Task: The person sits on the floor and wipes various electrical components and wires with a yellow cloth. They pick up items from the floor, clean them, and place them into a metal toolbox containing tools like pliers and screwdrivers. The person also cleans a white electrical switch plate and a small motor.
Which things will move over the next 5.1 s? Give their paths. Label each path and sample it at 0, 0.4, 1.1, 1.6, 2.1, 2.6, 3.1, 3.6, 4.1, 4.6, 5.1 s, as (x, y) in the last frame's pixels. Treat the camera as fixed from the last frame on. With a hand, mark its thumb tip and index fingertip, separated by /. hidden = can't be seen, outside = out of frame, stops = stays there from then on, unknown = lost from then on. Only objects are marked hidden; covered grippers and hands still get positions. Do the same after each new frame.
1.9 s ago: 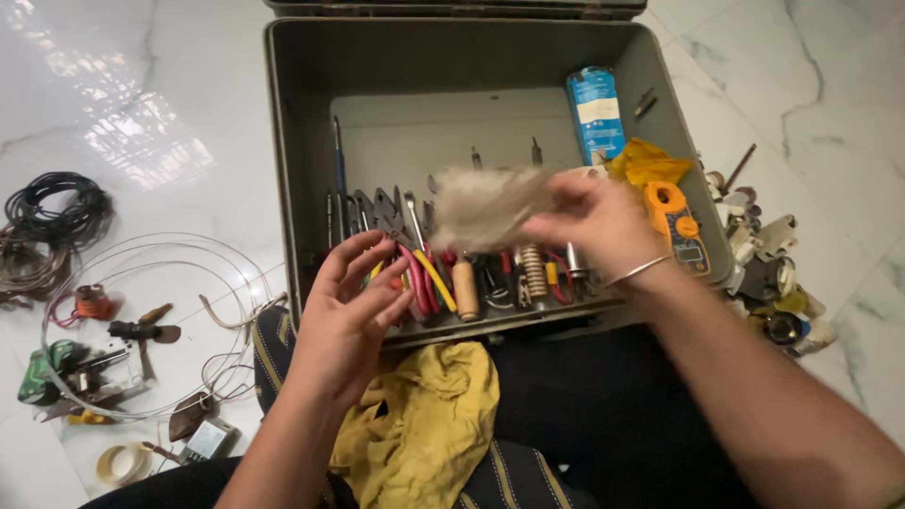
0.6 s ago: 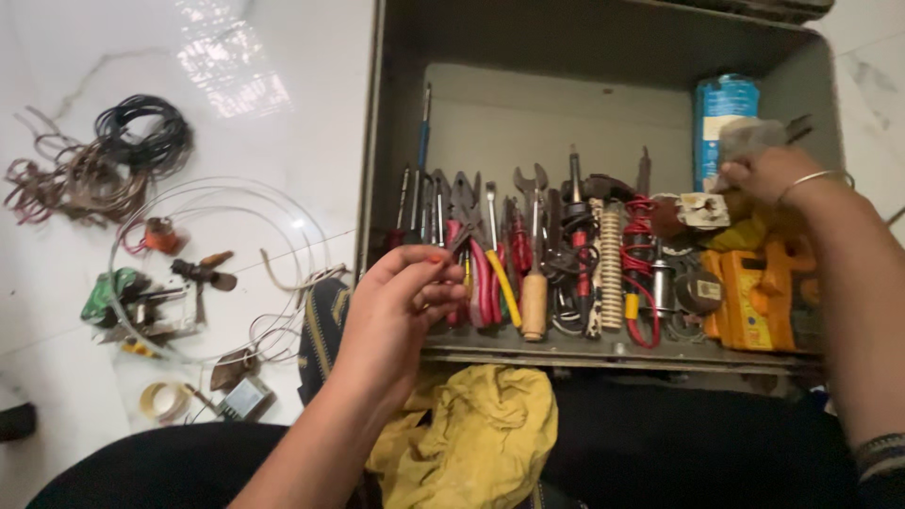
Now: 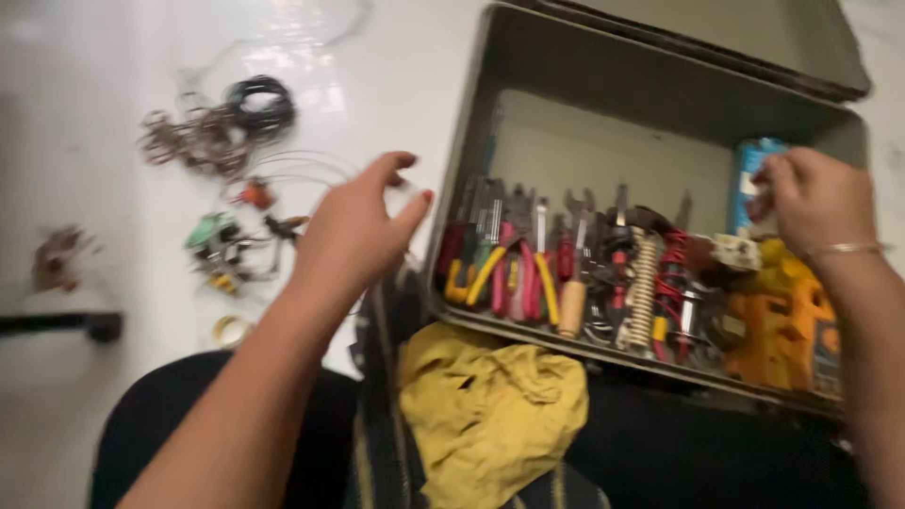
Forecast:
yellow cloth: (488, 410) (488, 410) (488, 410) (488, 410) (495, 387) (564, 260) (573, 280) (604, 269) (528, 328) (531, 302) (549, 288)
coil of beige wire: (209, 141) (209, 141) (216, 140) (198, 131) (451, 206) (498, 251) (553, 304) (537, 286) (517, 288) (498, 290) (478, 291)
left hand: (416, 203)/(404, 167) (233, 200)/(221, 199) (218, 176)/(214, 150) (188, 117)/(181, 136) (405, 217)/(419, 219) (524, 276)/(538, 273) (539, 301)/(555, 298) (498, 261)/(517, 258) (504, 275)/(505, 242) (499, 276)/(527, 252) (453, 236)/(498, 225)
right hand: (773, 160)/(767, 179) (653, 285)/(655, 243) (548, 331)/(546, 315) (545, 318)/(547, 307) (468, 443)/(448, 392) (578, 306)/(604, 245) (606, 265)/(591, 244) (661, 237)/(602, 236) (555, 331)/(544, 301) (528, 316)/(549, 279) (576, 291)/(570, 265)

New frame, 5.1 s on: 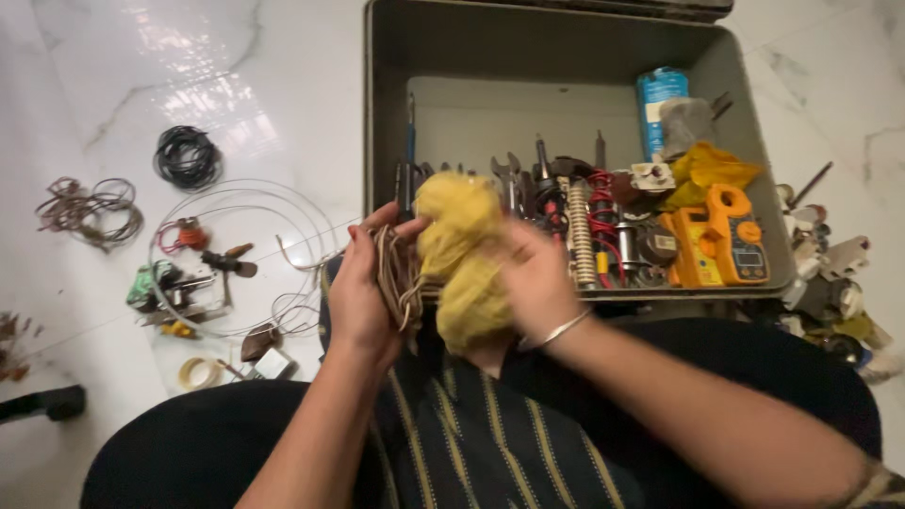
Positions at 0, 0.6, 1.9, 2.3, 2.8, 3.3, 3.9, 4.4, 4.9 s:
yellow cloth: (464, 257) (473, 304) (434, 255) (464, 326) (448, 413) stops
coil of beige wire: (397, 276) (412, 297) (406, 307) (344, 262) (363, 264) (398, 280) (392, 280) (400, 282) (428, 308)
left hand: (352, 224)/(398, 206) (358, 238)/(415, 220) (353, 224)/(395, 208) (269, 222)/(313, 192) (298, 219)/(345, 192) (346, 229)/(395, 209) (335, 232)/(380, 212) (358, 224)/(398, 206) (417, 255)/(451, 233)
right hand: (484, 252)/(475, 230) (453, 264)/(451, 250) (450, 301)/(442, 265) (452, 308)/(438, 296) (466, 282)/(466, 266) (467, 319)/(449, 281) (445, 310)/(446, 287) (449, 296)/(475, 240) (448, 311)/(441, 264)

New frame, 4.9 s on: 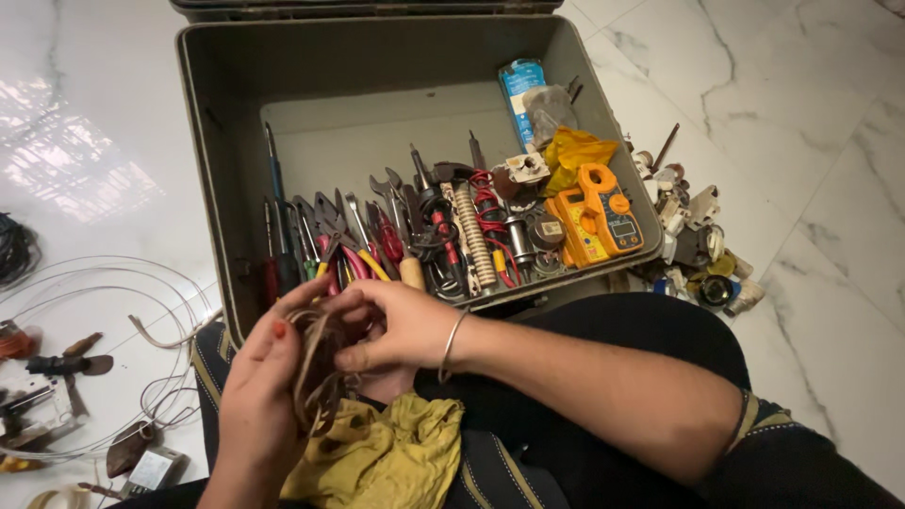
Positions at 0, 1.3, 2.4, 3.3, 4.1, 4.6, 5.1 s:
coil of beige wire: (317, 368) (551, 94) (531, 65) (544, 73) (540, 68) (537, 79) (533, 79)
left hand: (286, 318)/(326, 281) (253, 309)/(273, 298) (275, 326)/(288, 314) (273, 332)/(287, 319) (268, 336)/(284, 324) (272, 323)/(292, 312) (39, 261)/(49, 258)
right hand: (341, 364)/(328, 313) (559, 96)/(556, 98) (518, 68)/(539, 51) (553, 80)/(558, 68) (534, 78)/(548, 69) (515, 98)/(537, 76) (453, 207)/(462, 186)

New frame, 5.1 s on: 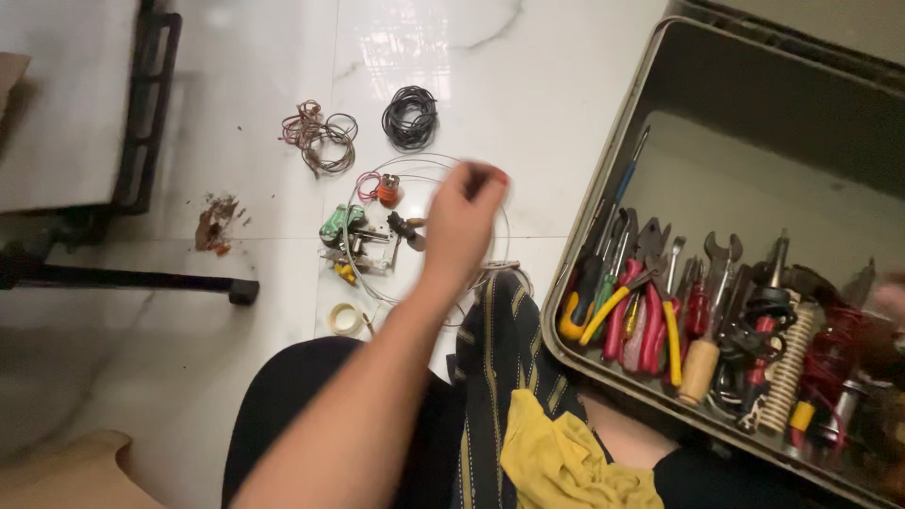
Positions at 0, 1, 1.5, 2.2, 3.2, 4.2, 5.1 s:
yellow cloth: (566, 461) (543, 468) (537, 485) (788, 393) (804, 380) (659, 369) (546, 418)
coil of black wire: (410, 117) (412, 135) (414, 74) hidden (748, 375) hidden (561, 289)
left hand: (501, 177)/(500, 175) (413, 163)/(400, 143) (414, 112)/(410, 105) (697, 377)/(706, 375) (704, 397)/(730, 379) (689, 362)/(729, 357) (547, 251)/(564, 230)
right hand: (829, 328)/(852, 311) (587, 506)/(591, 450) (567, 502)/(545, 470) (773, 428)/(799, 380) (876, 325)/(820, 306) (720, 405)/(734, 333) (589, 476)/(585, 438)

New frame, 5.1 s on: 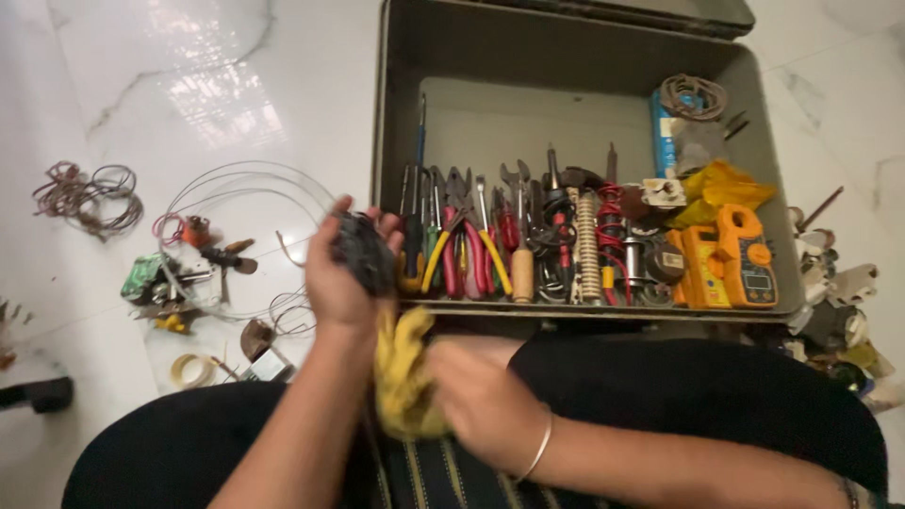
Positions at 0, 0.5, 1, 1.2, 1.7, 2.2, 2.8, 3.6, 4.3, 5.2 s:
coil of black wire: (365, 252) (450, 236) (490, 234) (574, 114) (689, 77) (688, 86) (685, 85) hidden hidden (679, 101)
loop of thin grey wire: (109, 201) (109, 201) (109, 201) (109, 201) (109, 201) (109, 201) (109, 201) (109, 201) (109, 201) outside
left hand: (332, 222)/(348, 199) (435, 242)/(421, 248) (454, 253)/(458, 244) (445, 255)/(456, 252) (444, 264)/(454, 261) (446, 282)/(454, 280) (446, 270)/(453, 268) (376, 192)/(435, 180) (100, 214)/(74, 215) (42, 146)/(40, 147)
right hand: (439, 397)/(424, 367) (458, 330)/(446, 264) (512, 299)/(484, 231) (600, 190)/(589, 126) (713, 118)/(713, 67) (718, 116)/(710, 72) (712, 101)/(723, 68) (392, 249)/(372, 188) (458, 300)/(463, 279) (444, 308)/(454, 294)

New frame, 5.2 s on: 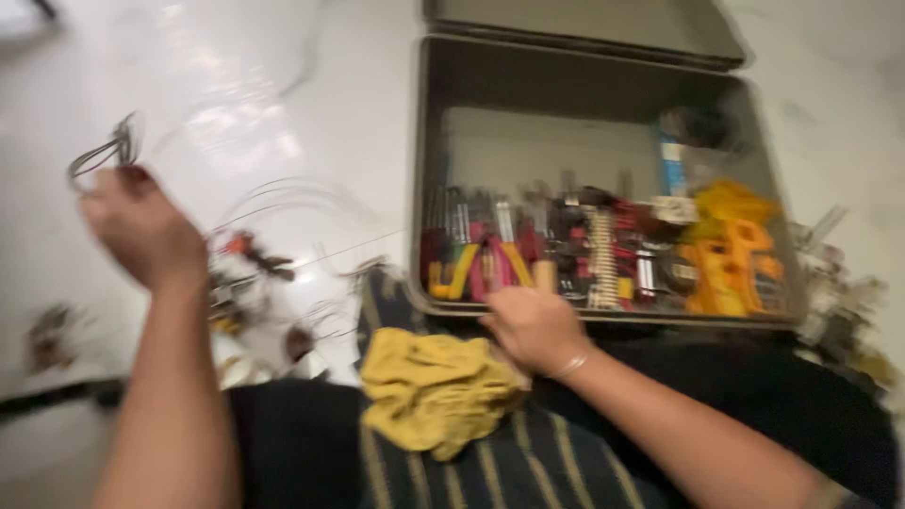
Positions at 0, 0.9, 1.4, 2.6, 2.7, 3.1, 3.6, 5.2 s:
yellow cloth: (436, 387) (537, 236) (517, 268) (544, 250) (499, 283) (457, 436) (477, 437) hidden
loop of thin grey wire: (106, 153) (428, 253) (511, 286) (461, 241) (470, 242) (435, 240) (466, 254) (748, 100)
left hand: (139, 177)/(136, 177) (413, 259)/(426, 265) (511, 286)/(506, 320) (445, 255)/(464, 277) (458, 259)/(479, 270) (419, 244)/(439, 254) (437, 251)/(471, 254) (434, 273)/(458, 271)
right hand: (484, 320)/(494, 307) (545, 267)/(548, 235) (529, 235)/(509, 237) (561, 220)/(545, 217) (501, 262)/(504, 237) (441, 445)/(459, 422) (483, 324)/(483, 271) (746, 86)/(766, 76)

